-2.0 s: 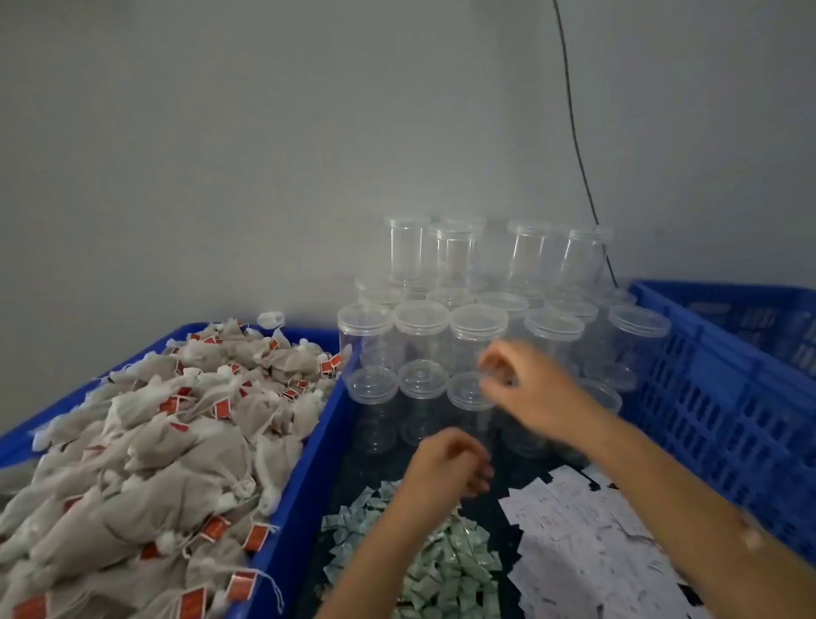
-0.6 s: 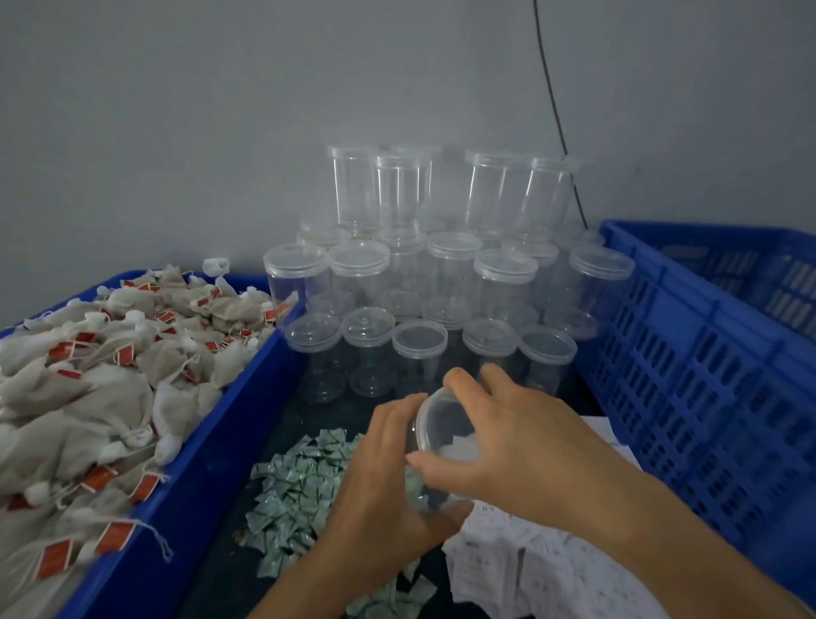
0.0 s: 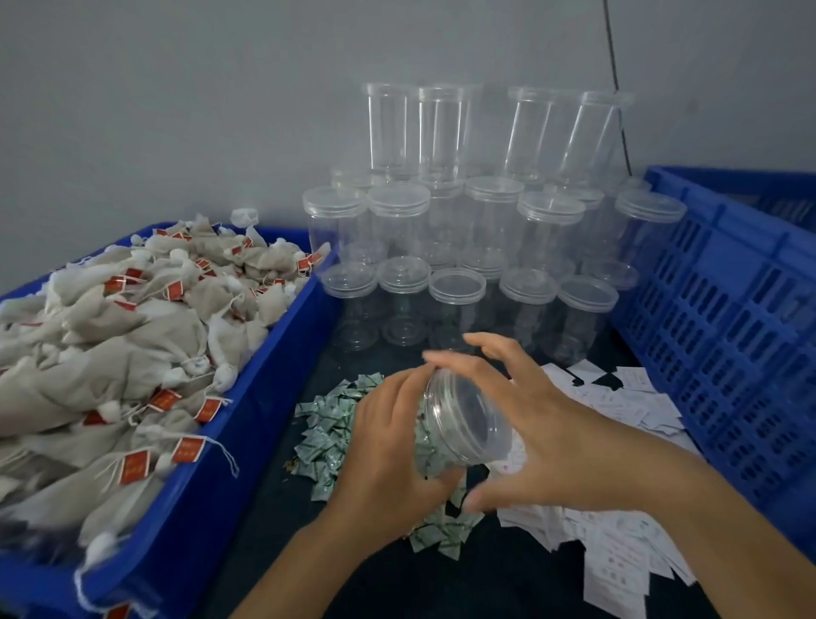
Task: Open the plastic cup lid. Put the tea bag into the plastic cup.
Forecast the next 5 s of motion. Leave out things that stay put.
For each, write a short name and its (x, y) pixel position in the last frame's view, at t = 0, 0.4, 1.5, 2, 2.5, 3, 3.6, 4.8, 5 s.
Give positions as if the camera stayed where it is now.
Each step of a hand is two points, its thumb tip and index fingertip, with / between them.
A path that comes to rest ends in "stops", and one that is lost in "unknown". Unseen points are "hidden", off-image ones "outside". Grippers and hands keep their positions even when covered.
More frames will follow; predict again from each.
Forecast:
clear plastic cup: (440, 431) (444, 426) (395, 437) (478, 429) (486, 434) (490, 445) (489, 436) (497, 430) (500, 429)
clear round lid: (469, 415) (473, 416) (467, 371) stops
tea bag with red tag: hidden hidden hidden hidden hidden (498, 413) (490, 464) (492, 455) (496, 456)
left hand: (470, 465)/(441, 368) (468, 459)/(438, 368) (446, 472)/(388, 369) (252, 291)/(249, 269) (233, 346)/(237, 335) (490, 391)/(496, 389) (274, 317)/(285, 315) (245, 317)/(237, 298) (243, 305)/(236, 294)
right hand: (451, 500)/(427, 359) (451, 470)/(446, 360) (451, 411)/(444, 381) (442, 514)/(478, 410) (448, 502)/(484, 407) (453, 508)/(486, 427) (449, 510)/(495, 413) (454, 493)/(510, 411) (454, 490)/(513, 410)

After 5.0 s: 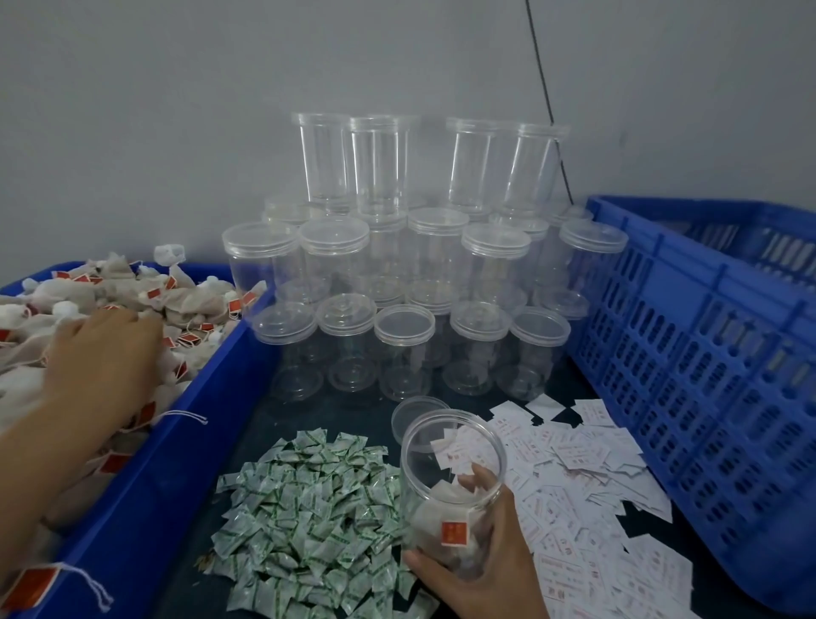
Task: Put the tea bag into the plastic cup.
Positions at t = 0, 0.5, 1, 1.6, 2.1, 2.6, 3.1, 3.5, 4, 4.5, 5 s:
clear plastic cup: (451, 495) (450, 495) (447, 496) (441, 499) (446, 498) (444, 500) (440, 507) (439, 508) (443, 497) (409, 506) outside
tea bag with red tag: hidden (182, 359) (207, 298) (435, 487) (439, 492) (439, 492) hidden hidden hidden hidden hidden
pair of tea bags with red tags: hidden hidden hidden hidden (183, 348) (223, 292) (420, 418) (452, 403) (441, 462) (411, 499) outside
left hand: (149, 362)/(141, 349) (168, 356)/(134, 331) (215, 274)/(198, 281) (276, 337)/(283, 327) (170, 336)/(172, 333) (187, 255)/(198, 244) (406, 374)/(423, 368) (445, 356)/(456, 352) (439, 413)/(450, 404) (458, 601)/(400, 447) outside/(339, 561)
right hand: (398, 583)/(463, 472) (394, 594)/(455, 479) (397, 610)/(452, 488) (391, 606)/(444, 479) (394, 610)/(446, 479) (394, 609)/(447, 478) (395, 585)/(446, 475) (401, 586)/(449, 478) (398, 581)/(448, 483) outside/(411, 478) (383, 557)/(389, 542)

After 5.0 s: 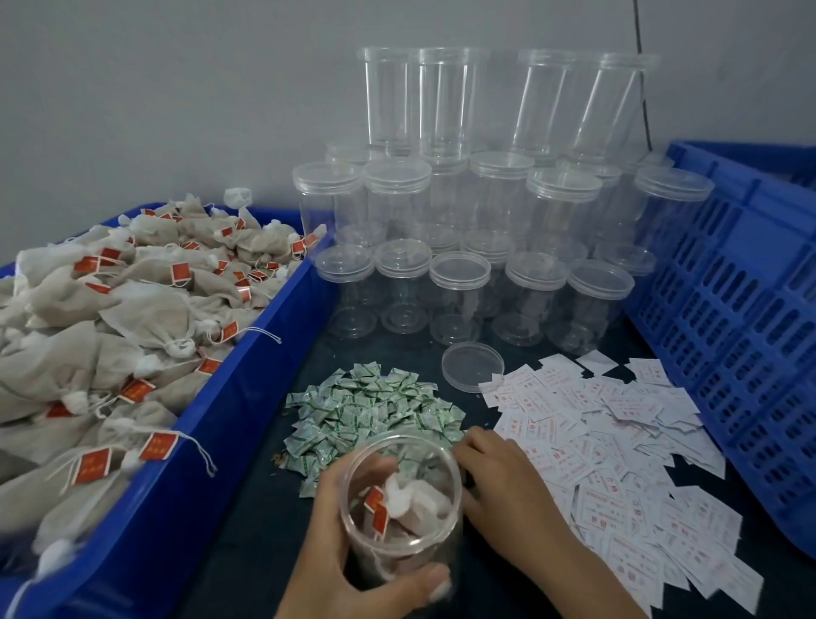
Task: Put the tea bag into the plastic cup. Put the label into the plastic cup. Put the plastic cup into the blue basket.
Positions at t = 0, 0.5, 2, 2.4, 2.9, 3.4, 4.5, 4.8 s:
clear plastic cup: (403, 517) (426, 491) (429, 492) (420, 494) (666, 340) outside hidden hidden
pair of tea bags with red tags: (408, 508) (431, 484) (434, 487) (504, 437) (652, 333) outside hidden hidden
white paper label: hidden hidden (453, 408) (422, 479) (699, 338) outside hidden hidden
left hand: (450, 598)/(403, 461) (465, 541)/(414, 436) (470, 546)/(416, 433) (468, 540)/(422, 430) (752, 418)/(649, 273) outside (769, 248)/(763, 200) (565, 219)/(553, 193)
right hand: (434, 472)/(439, 462) (481, 405)/(483, 392) (449, 392)/(456, 369) (415, 470)/(408, 452) (665, 371)/(632, 247) outside outside (590, 157)/(604, 158)

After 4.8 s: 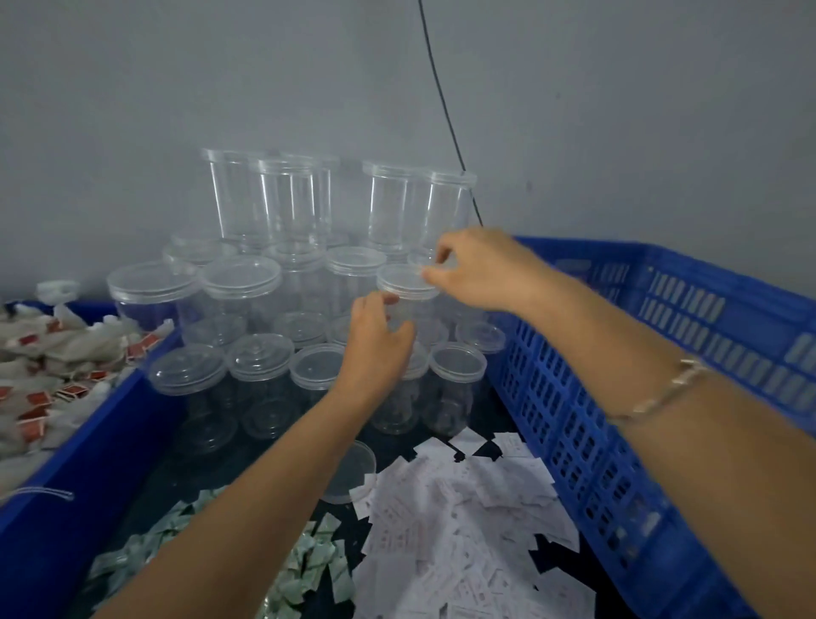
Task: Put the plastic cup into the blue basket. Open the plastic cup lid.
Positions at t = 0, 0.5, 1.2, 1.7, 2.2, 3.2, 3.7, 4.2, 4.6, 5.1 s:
clear plastic cup: (408, 313) (408, 309) outside outside outside outside outside outside outside (310, 597)
clear round lid: (408, 281) (411, 277) (368, 602) outside outside outside outside (418, 600) (389, 489) (301, 490)
left hand: (410, 320)/(400, 293) (375, 355)/(358, 319) outside/(378, 543) outside/(393, 573) outside/(399, 562) outside/(399, 567) outside/(415, 554) outside/(418, 565) (316, 509)/(388, 545) (284, 585)/(309, 521)
right hand: (420, 268)/(436, 265) (381, 294)/(419, 261) outside/(363, 574) outside/(347, 565) outside/(291, 617) outside/(336, 601) unknown

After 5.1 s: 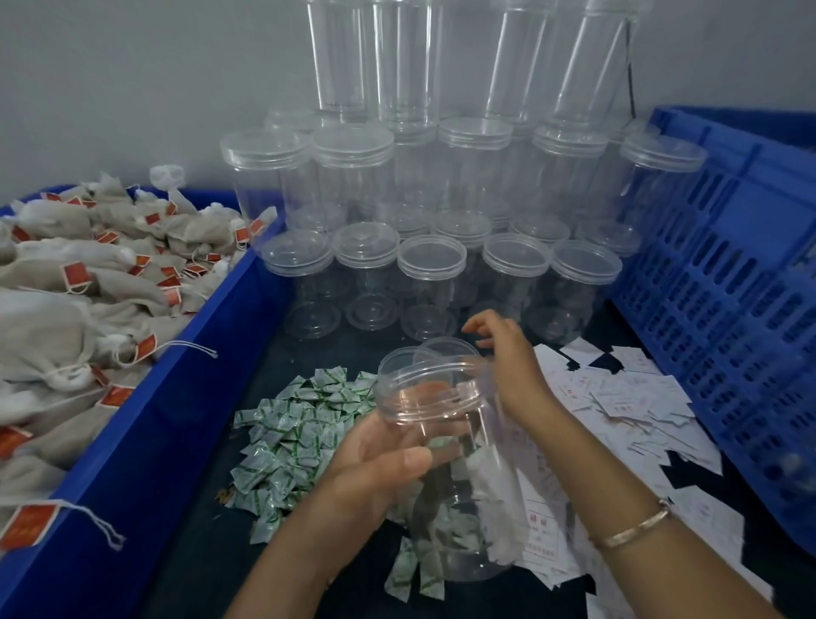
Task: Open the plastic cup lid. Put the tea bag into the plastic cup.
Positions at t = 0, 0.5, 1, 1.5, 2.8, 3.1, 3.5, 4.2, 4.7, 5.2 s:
clear plastic cup: (453, 470) (488, 489) (495, 521) (497, 521) (506, 528) (502, 524) (507, 526) (501, 532) (504, 539) (502, 528)
tea bag with red tag: hidden hidden hidden (131, 309) (499, 544) (495, 542) (489, 550) (486, 565) (487, 576) (486, 562)
tea bag with red tag: hidden hidden hidden hidden (160, 307) (287, 317) (515, 557) (515, 575) (517, 583) (513, 569)
left hand: (438, 454)/(450, 399) (529, 540)/(494, 389) (142, 318)/(179, 278) (127, 288)/(129, 290) (159, 273)/(156, 283) (289, 269)/(292, 288) (457, 370)/(464, 360) (175, 313)/(172, 318) (167, 309)/(166, 278) (157, 251)/(153, 249)
right hand: (448, 353)/(457, 344) (466, 571)/(459, 405) (428, 577)/(524, 440) (435, 581)/(523, 458) (429, 595)/(529, 471) (419, 592)/(524, 477) (435, 598)/(513, 458) (434, 594)/(523, 462) (442, 600)/(524, 460) (437, 584)/(522, 471)

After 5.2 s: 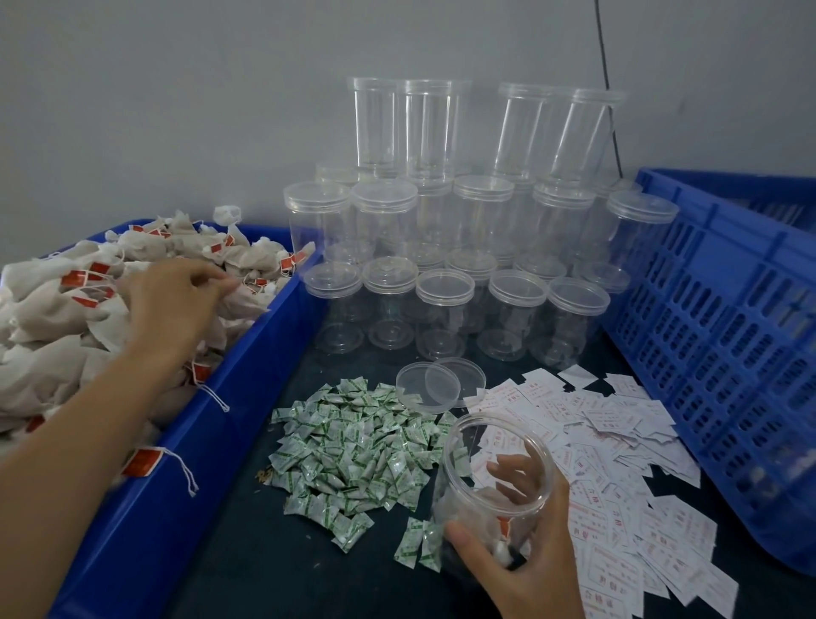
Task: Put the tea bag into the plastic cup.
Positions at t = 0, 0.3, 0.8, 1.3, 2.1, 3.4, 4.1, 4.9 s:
pair of tea bags with red tags: (236, 300) (347, 301) (511, 414) (573, 358) (495, 432) (486, 490) (498, 509) (494, 506)
left hand: (232, 272)/(227, 270) (338, 277)/(344, 272) (538, 355)/(549, 355) (586, 301)/(598, 306) (502, 369)/(513, 372) (230, 314)/(224, 311) (497, 397)/(505, 385) (466, 381)/(464, 378)
right hand: (437, 545)/(507, 450) (436, 546)/(507, 442) (445, 526)/(506, 438) (446, 532)/(515, 441) (438, 531)/(505, 439) (440, 540)/(498, 448) stops

